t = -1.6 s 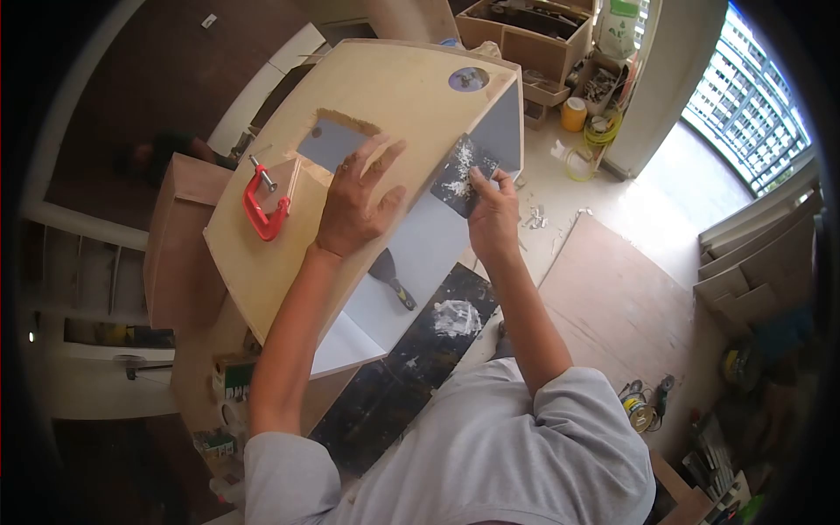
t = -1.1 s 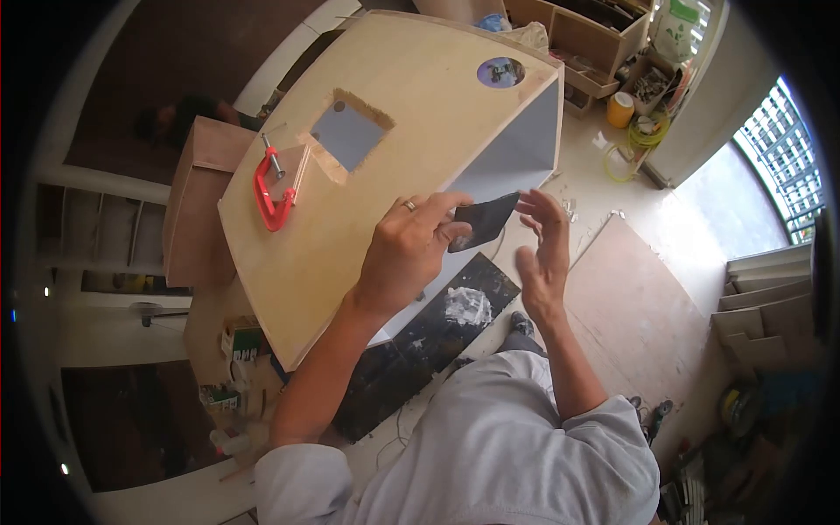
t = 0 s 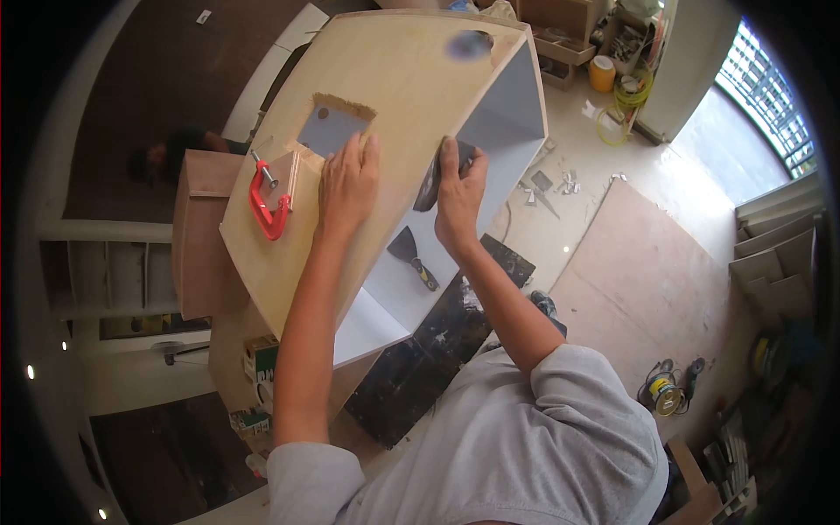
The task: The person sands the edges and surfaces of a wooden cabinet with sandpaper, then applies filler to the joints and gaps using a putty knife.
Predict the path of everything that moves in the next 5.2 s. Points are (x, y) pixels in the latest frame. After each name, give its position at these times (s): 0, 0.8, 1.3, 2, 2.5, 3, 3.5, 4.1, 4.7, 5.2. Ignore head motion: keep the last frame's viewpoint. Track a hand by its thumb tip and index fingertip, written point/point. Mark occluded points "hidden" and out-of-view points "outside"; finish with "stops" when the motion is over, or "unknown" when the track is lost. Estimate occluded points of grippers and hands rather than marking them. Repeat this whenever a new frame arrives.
black sandpaper sheet: (436, 179) (429, 206) (441, 184) (424, 203) (441, 173) (442, 197) (442, 181) (437, 183) (437, 190) (444, 176)

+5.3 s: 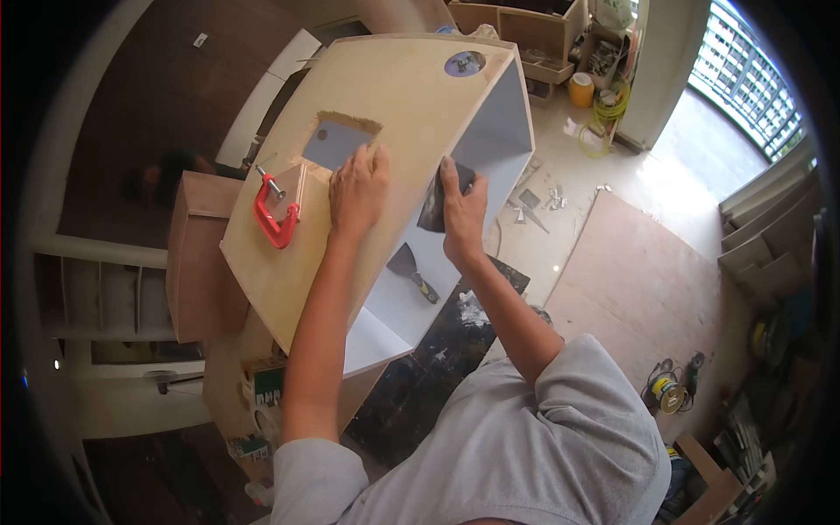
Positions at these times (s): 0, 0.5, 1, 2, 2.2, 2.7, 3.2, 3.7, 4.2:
black sandpaper sheet: (440, 196) (411, 237) (430, 217) (463, 125) (435, 174) (443, 146) (425, 283) (650, 327) (656, 325)
left hand: (381, 150)/(364, 148) (382, 150)/(365, 148) (382, 150)/(363, 148) (380, 150)/(365, 148) (379, 151)/(363, 148) (380, 152)/(362, 148) (380, 152)/(363, 145) (409, 165)/(408, 128) (418, 145)/(414, 111)
right hand: (444, 164)/(451, 174) (428, 187)/(432, 194) (415, 186)/(453, 178) (495, 101)/(459, 102) (468, 132)/(437, 132) (490, 94)/(465, 95) (430, 251)/(432, 250) (655, 313)/(665, 326) (654, 321)/(656, 319)

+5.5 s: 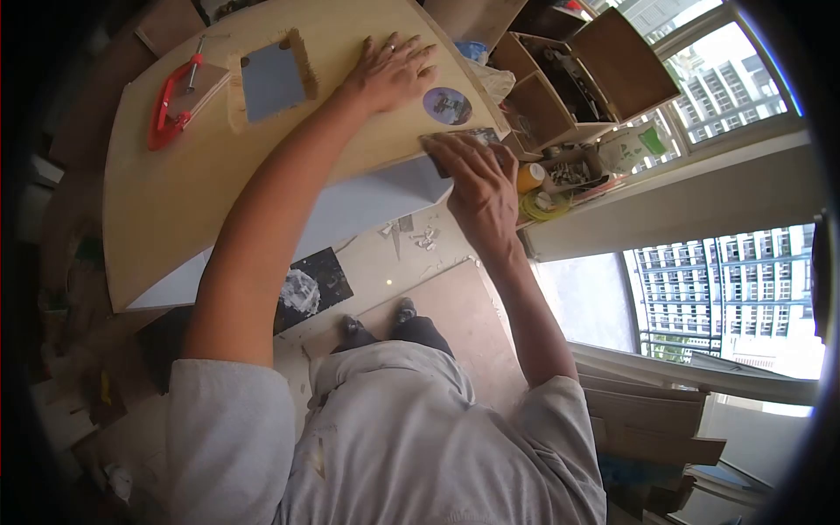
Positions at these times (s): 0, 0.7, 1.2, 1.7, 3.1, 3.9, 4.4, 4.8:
black sandpaper sheet: (457, 150) (486, 133) (428, 156) (492, 134) (439, 156) (465, 152) (413, 164) (415, 161)
right hand: (451, 175)/(434, 149) (468, 158)/(454, 130) (447, 168)/(430, 137) (479, 157)/(468, 125) (457, 174)/(454, 135) (443, 170)/(477, 132) (411, 189)/(431, 141) (416, 184)/(424, 137)

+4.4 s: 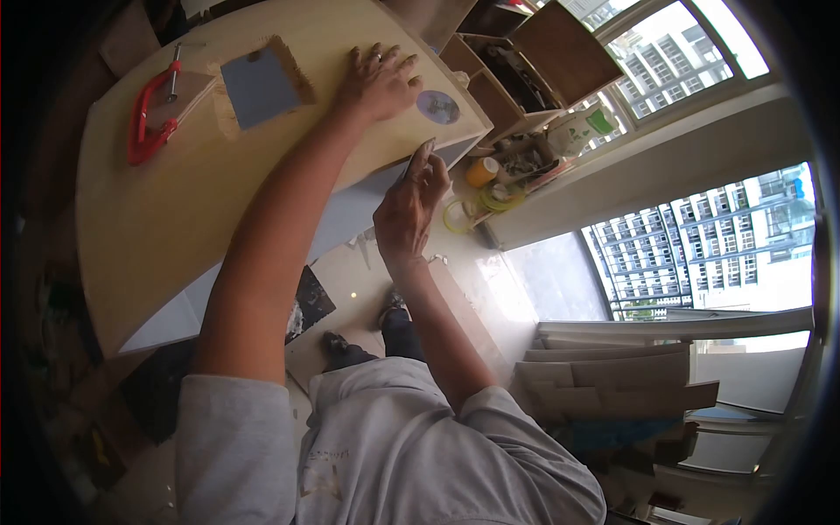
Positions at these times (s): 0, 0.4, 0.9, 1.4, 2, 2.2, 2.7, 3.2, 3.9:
black sandpaper sheet: (415, 163) (417, 160) (448, 149) (455, 145) (458, 143) (416, 163) (466, 136) (415, 160) (474, 135)
right hand: (411, 187)/(435, 140) (417, 182)/(427, 136) (459, 174)/(456, 130) (463, 176)/(452, 132) (465, 170)/(452, 132) (452, 181)/(434, 139) (472, 163)/(471, 124) (443, 175)/(441, 145) (475, 162)/(473, 133)

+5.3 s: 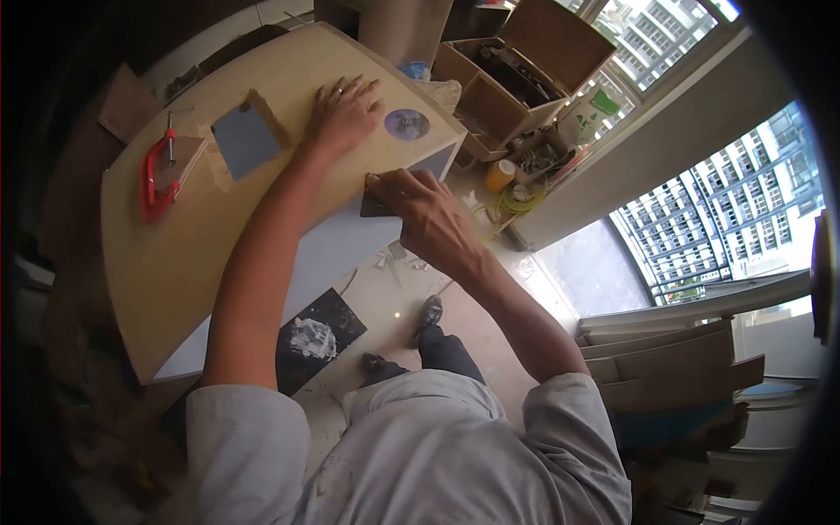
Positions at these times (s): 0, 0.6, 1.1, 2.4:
black sandpaper sheet: (379, 198) (511, 349) (512, 312) (440, 304)
left hand: (378, 105)/(374, 80) (441, 151)/(437, 116) (442, 125)/(429, 101) (392, 384)/(379, 374)
right hand: (408, 214)/(379, 184) (510, 350)/(508, 345) (511, 311)/(509, 309) (436, 306)/(432, 299)

